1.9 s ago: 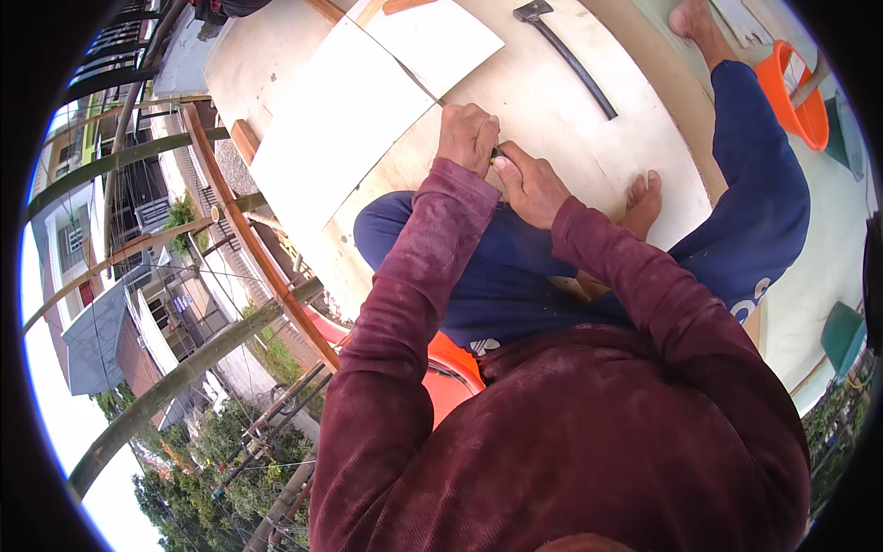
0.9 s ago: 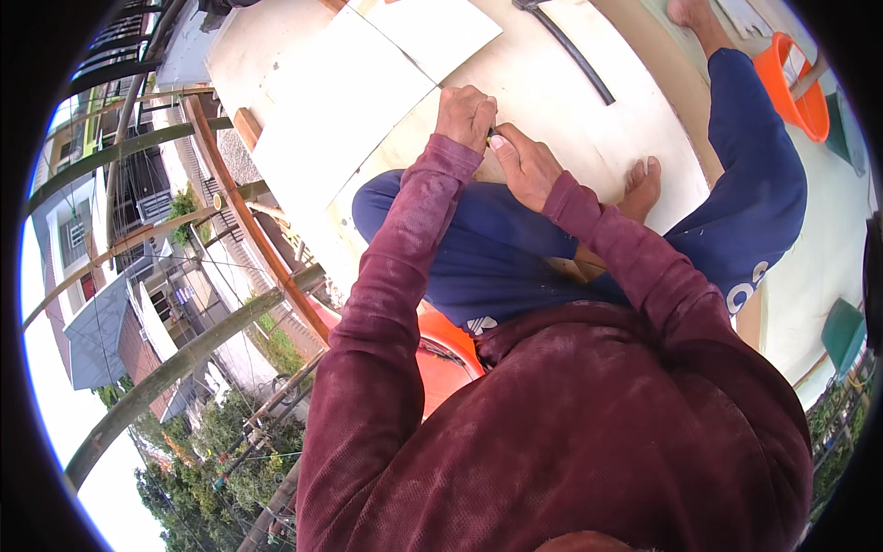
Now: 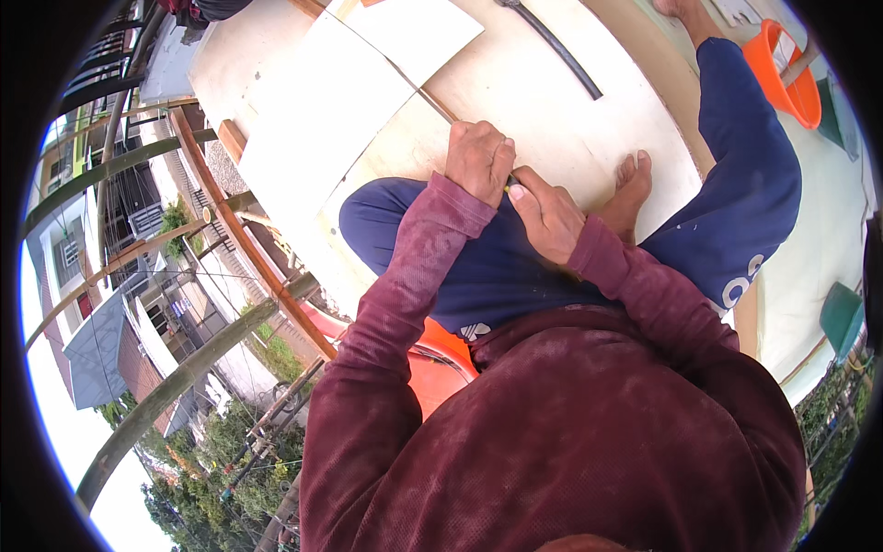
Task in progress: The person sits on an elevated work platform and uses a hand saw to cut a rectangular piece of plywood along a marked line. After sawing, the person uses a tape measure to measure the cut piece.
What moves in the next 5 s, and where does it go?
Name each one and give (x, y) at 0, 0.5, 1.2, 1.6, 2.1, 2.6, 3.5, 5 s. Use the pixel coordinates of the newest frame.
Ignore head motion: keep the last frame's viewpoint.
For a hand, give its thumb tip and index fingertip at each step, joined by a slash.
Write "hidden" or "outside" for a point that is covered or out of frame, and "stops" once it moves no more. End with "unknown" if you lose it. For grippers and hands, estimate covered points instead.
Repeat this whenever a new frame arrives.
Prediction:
hand saw with yellow and black handle: (444, 115) (466, 139) (414, 81) (421, 87) (417, 87) (432, 96) (461, 138) (424, 111)
left hand: (509, 146)/(505, 157) (526, 168)/(520, 179) (478, 97)/(473, 111) (483, 109)/(480, 123) (481, 104)/(476, 113) (501, 125)/(496, 134) (522, 159)/(513, 164) (433, 119)/(405, 79)
right hand: (516, 189)/(512, 185) (529, 210)/(521, 197) (479, 132)/(480, 136) (491, 150)/(489, 150) (484, 142)/(483, 143) (506, 162)/(503, 159) (533, 206)/(522, 198) (463, 173)/(469, 162)

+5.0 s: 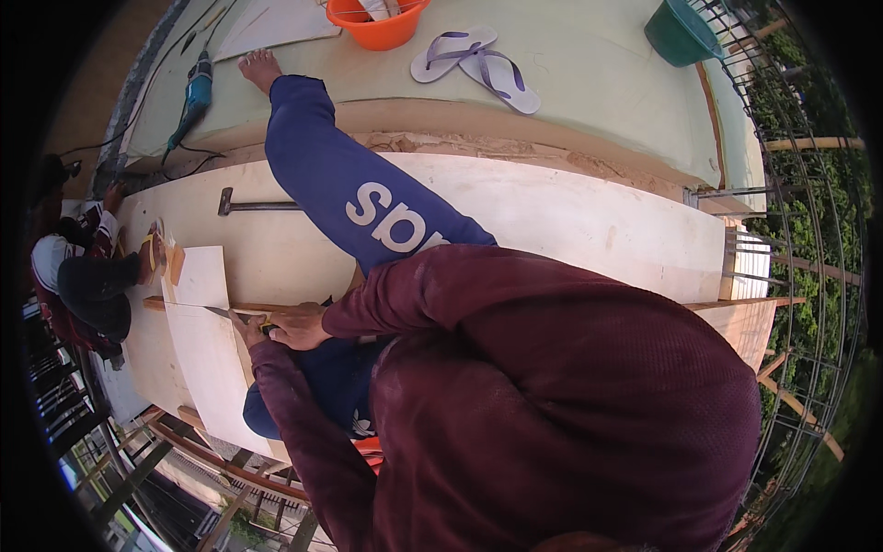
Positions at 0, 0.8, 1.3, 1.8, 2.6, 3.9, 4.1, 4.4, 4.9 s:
hand saw with yellow and black handle: (240, 323) (226, 331) (221, 329) (238, 324) (231, 323) (241, 320) (220, 315) (243, 319) (229, 319)
left hand: (257, 320)/(230, 310) (269, 311)/(272, 315) (261, 308)/(263, 317) (272, 310)/(276, 315) (263, 307)/(270, 313) (271, 312)/(277, 316) (256, 307)/(261, 312) (275, 310)/(281, 316) (267, 311)/(271, 316)
right hand: (271, 340)/(277, 328) (277, 327)/(295, 326) (265, 322)/(279, 318) (273, 323)/(290, 318) (269, 318)/(280, 314) (283, 322)/(290, 318) (267, 318)/(276, 313) (284, 322)/(291, 318) (279, 322)/(284, 316)

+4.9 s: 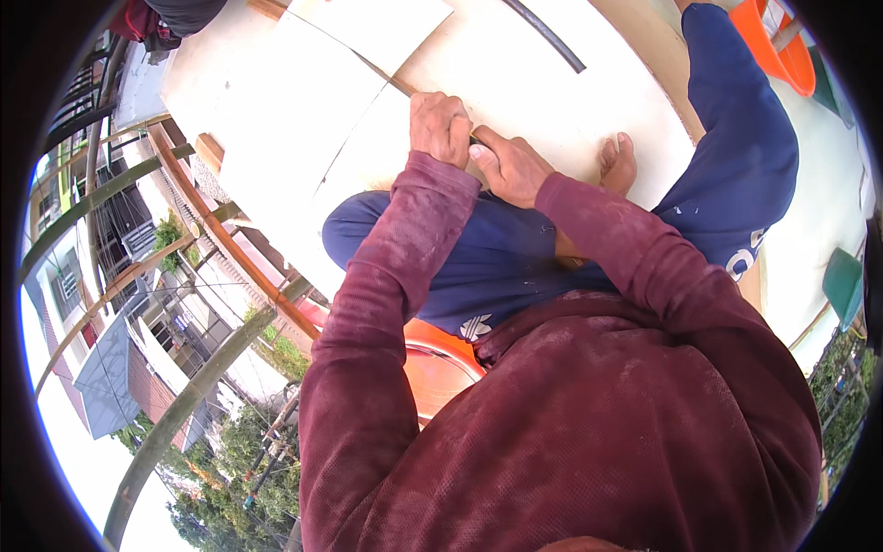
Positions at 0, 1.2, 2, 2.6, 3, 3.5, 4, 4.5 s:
hand saw with yellow and black handle: (404, 88) (440, 122) (454, 130) (410, 82) (416, 85) (426, 93) (452, 122) (451, 126)
left hand: (467, 125)/(463, 132) (502, 145)/(499, 157) (514, 150)/(511, 162) (477, 103)/(475, 112) (486, 108)/(481, 113) (494, 118)/(489, 130) (516, 137)/(512, 148) (521, 140)/(517, 151)
right hand: (479, 154)/(477, 146) (513, 177)/(510, 173) (531, 186)/(524, 181) (491, 129)/(491, 138) (502, 134)/(504, 146) (516, 147)/(511, 153) (534, 172)/(527, 169) (536, 172)/(532, 167)

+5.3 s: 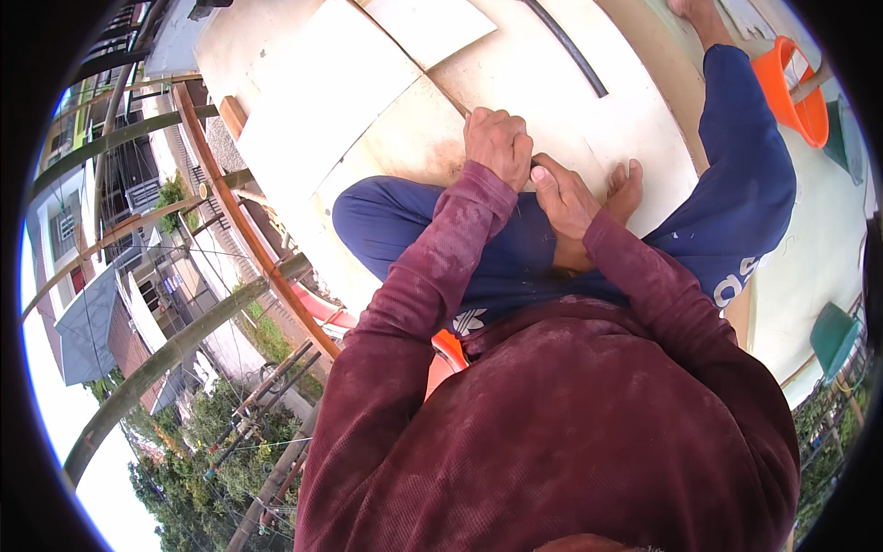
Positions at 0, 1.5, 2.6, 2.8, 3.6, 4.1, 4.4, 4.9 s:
hand saw with yellow and black handle: (461, 109) (648, 75) (634, 68) (640, 66) hidden (852, 240) (828, 139) (576, 76)
small plywood offcut: (432, 23) (432, 23) (437, 24) (433, 20) outside outside stops
left hand: (524, 139)/(518, 149) (449, 66)/(447, 57) (498, 25)/(429, 26) (489, 24)/(424, 21) outside (801, 86)/(790, 53) (375, 43)/(371, 31) (399, 189)/(379, 164)
right hand: (538, 175)/(532, 183) (692, 180)/(667, 164) (680, 172)/(657, 162) (676, 173)/(654, 162) (799, 260)/(792, 213) (809, 289)/(810, 264) (794, 252)/(791, 213) (626, 176)/(629, 153)

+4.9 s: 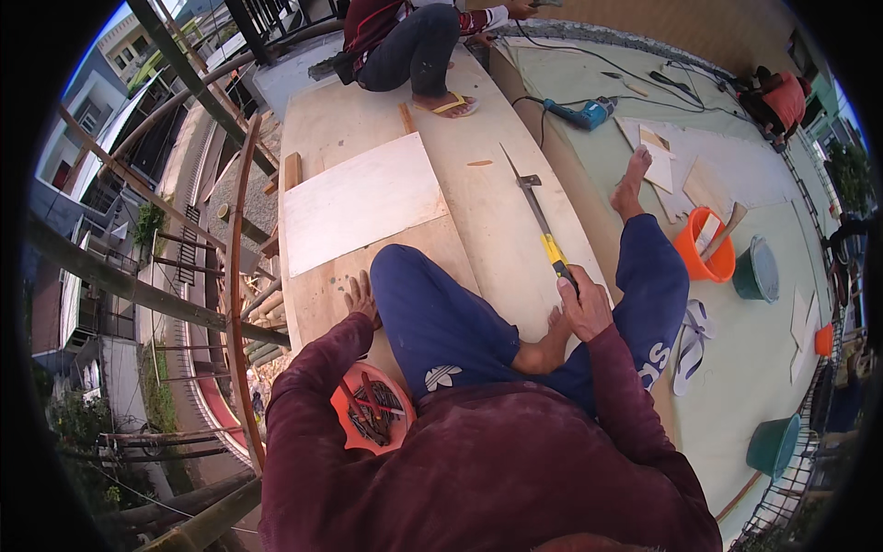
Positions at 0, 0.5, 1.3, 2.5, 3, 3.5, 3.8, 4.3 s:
hand saw with yellow and black handle: (541, 221) (499, 232) (493, 249) stops
left hand: (378, 305)/(371, 278) (378, 300)/(365, 275) (363, 303)/(339, 291) stops
right hand: (561, 281)/(564, 274) (522, 288)/(528, 273) (421, 273)/(410, 255) (410, 285)/(401, 267) (410, 283)/(401, 265) (410, 284)/(400, 267) (423, 266)/(414, 249) (502, 189)/(493, 177)

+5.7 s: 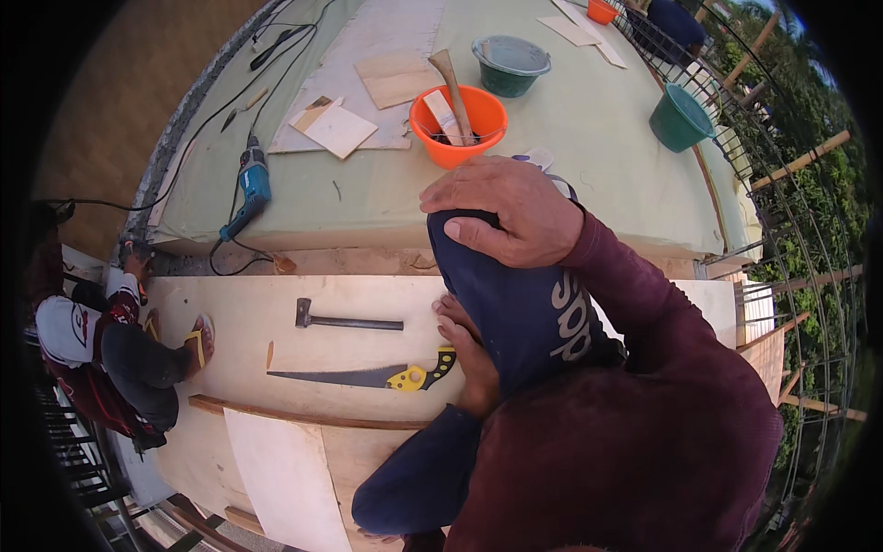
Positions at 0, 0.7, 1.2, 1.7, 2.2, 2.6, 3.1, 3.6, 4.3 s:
left hand: (435, 330)/(448, 300) (373, 458)/(355, 465) (376, 495)/(359, 511) (374, 495)/(358, 511) (371, 493)/(355, 510) (374, 497)/(358, 513) (386, 466)/(367, 476) (459, 314)/(450, 308) (467, 315)/(453, 303)
right hand: (459, 226)/(436, 206) (534, 173)/(496, 160) (609, 126)/(563, 129) (518, 204)/(497, 159) (473, 223)/(453, 180) (479, 236)/(456, 192) (492, 257)/(467, 207) (516, 243)/(504, 198) (483, 162)/(447, 177)

